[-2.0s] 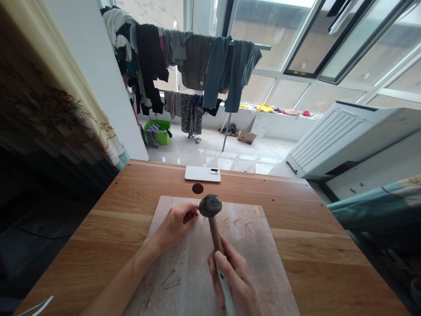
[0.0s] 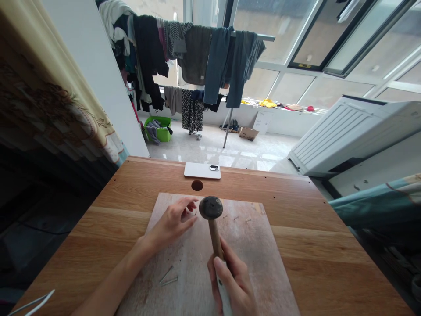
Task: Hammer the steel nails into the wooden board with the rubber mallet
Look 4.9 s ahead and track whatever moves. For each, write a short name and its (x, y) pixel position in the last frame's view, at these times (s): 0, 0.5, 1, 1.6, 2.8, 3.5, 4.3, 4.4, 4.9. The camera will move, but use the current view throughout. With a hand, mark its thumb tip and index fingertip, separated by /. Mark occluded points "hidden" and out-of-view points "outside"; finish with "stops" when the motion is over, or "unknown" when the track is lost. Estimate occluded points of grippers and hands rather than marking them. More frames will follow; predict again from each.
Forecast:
rubber mallet: (215, 235) (219, 231) (221, 233) (221, 232) (219, 232) (207, 235) (206, 235) (206, 235) (203, 236)
steel nail: (166, 274) hidden hidden hidden (184, 214) (187, 213) stops
left hand: (194, 215)/(199, 205) (158, 268)/(176, 264) (162, 269)/(172, 267) (154, 269)/(175, 264) (183, 214)/(186, 216) (188, 213)/(189, 214) (184, 213)/(188, 211) stops
right hand: (218, 256)/(210, 233) (221, 251)/(213, 234) (222, 250)/(214, 234) (223, 251)/(214, 234) (221, 251)/(214, 234) (210, 255)/(202, 235) (207, 255)/(199, 233) (209, 255)/(199, 234) (205, 257)/(197, 234)

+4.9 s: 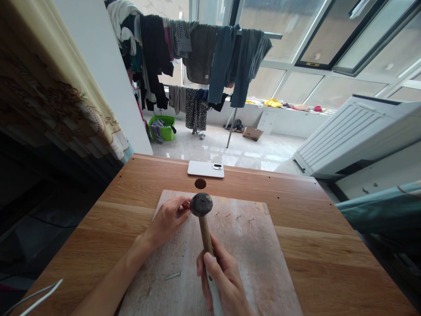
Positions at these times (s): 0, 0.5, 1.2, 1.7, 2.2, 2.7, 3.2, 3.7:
rubber mallet: (205, 233) (201, 235) (208, 236) (220, 231) (221, 230) (214, 228) (195, 233) (189, 236)
steel nail: (172, 276) (172, 276) (172, 276) (181, 273) (181, 208) (183, 209) (179, 207) hidden
left hand: (186, 210)/(191, 208) (187, 209)/(193, 204) (187, 213)/(190, 207) (169, 281)/(181, 287) (178, 208)/(183, 208) (180, 209)/(184, 211) (179, 209)/(183, 202) (178, 209)/(183, 205)
right hand: (208, 253)/(200, 231) (203, 254)/(195, 231) (211, 259)/(205, 233) (222, 250)/(213, 232) (223, 248)/(215, 231) (214, 247)/(205, 228) (192, 250)/(189, 229) (189, 259)/(191, 236)

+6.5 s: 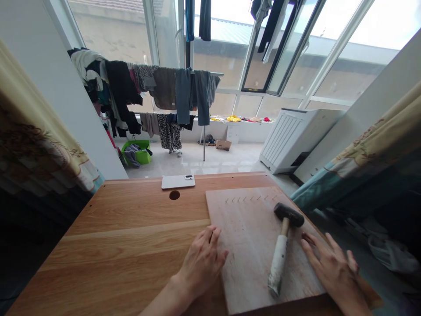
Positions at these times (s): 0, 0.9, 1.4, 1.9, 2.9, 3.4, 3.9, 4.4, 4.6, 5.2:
rubber mallet: (284, 232) (284, 232) (284, 232) (284, 232) (223, 228) (227, 233) stops
wooden board: (258, 235) (257, 234) (244, 230) (191, 244) (188, 240) stops
steel nail: (273, 197) (273, 197) (273, 197) (273, 197) (273, 197) (273, 197) (273, 197) (273, 197) (273, 197) (203, 199)
left hand: (227, 252)/(224, 232) (218, 249)/(222, 232) (205, 247)/(208, 231) (128, 264)/(132, 250) (162, 198)/(163, 195) (154, 208)/(163, 206) (156, 206)/(159, 210) (162, 198)/(166, 199) (162, 200)/(165, 200) (161, 206)/(162, 210)
right hand: (316, 253)/(298, 245) (315, 245)/(315, 237) unknown

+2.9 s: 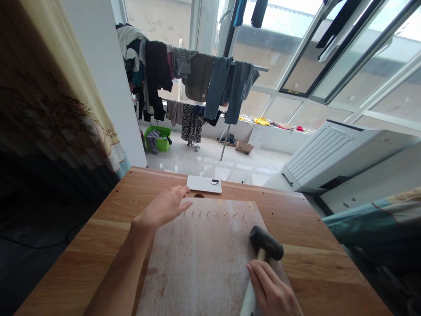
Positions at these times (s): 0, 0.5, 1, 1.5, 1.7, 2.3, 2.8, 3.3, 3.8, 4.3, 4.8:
steel nail: (200, 214) (200, 214) (200, 214) (200, 214) (200, 214) (200, 214) (196, 211) (202, 226) (214, 242) stops
steel nail: (235, 215) (235, 215) (235, 215) (235, 215) (235, 215) (235, 215) (235, 215) (230, 214) (227, 213) (227, 215) hidden
steel nail: (244, 216) (244, 216) (244, 216) (244, 216) (244, 216) (236, 214) (232, 214) (212, 237) (216, 250) (220, 263) (220, 263)
left hand: (191, 203)/(190, 199) (181, 211)/(189, 211) (183, 210)/(186, 216) (191, 204)/(194, 205) (190, 205)/(193, 206) (186, 210)/(187, 215) (195, 211)/(193, 214) (200, 224)/(200, 228) (208, 242)/(213, 244) (203, 213)/(206, 210) (203, 209)/(204, 214)
right hand: (254, 272)/(247, 269) (248, 192)/(247, 181) (241, 206)/(238, 193) (238, 209)/(235, 196) (239, 211)/(234, 197) (234, 213)/(236, 214) (231, 215)/(233, 221) (212, 238)/(212, 241) (224, 214)/(226, 216) (224, 218)/(223, 224) (220, 212)/(223, 216)

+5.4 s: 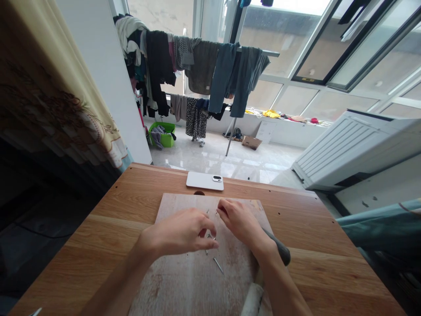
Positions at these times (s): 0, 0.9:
steel nail: (217, 212) (213, 252)
left hand: (216, 246)/(213, 243) (199, 211)/(203, 215)
right hand: (220, 209)/(219, 216) (211, 210)/(212, 212)

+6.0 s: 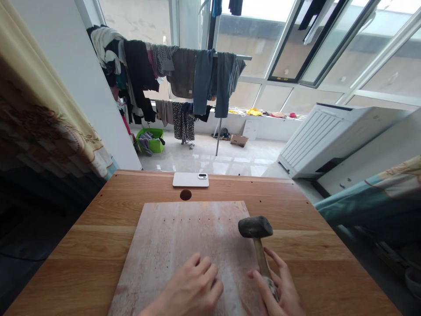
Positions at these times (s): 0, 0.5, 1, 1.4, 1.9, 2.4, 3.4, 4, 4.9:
left hand: (218, 285)/(211, 287) (217, 288)/(213, 285) (218, 223)/(222, 225) (225, 221)/(232, 223) (228, 221)/(231, 223) stops

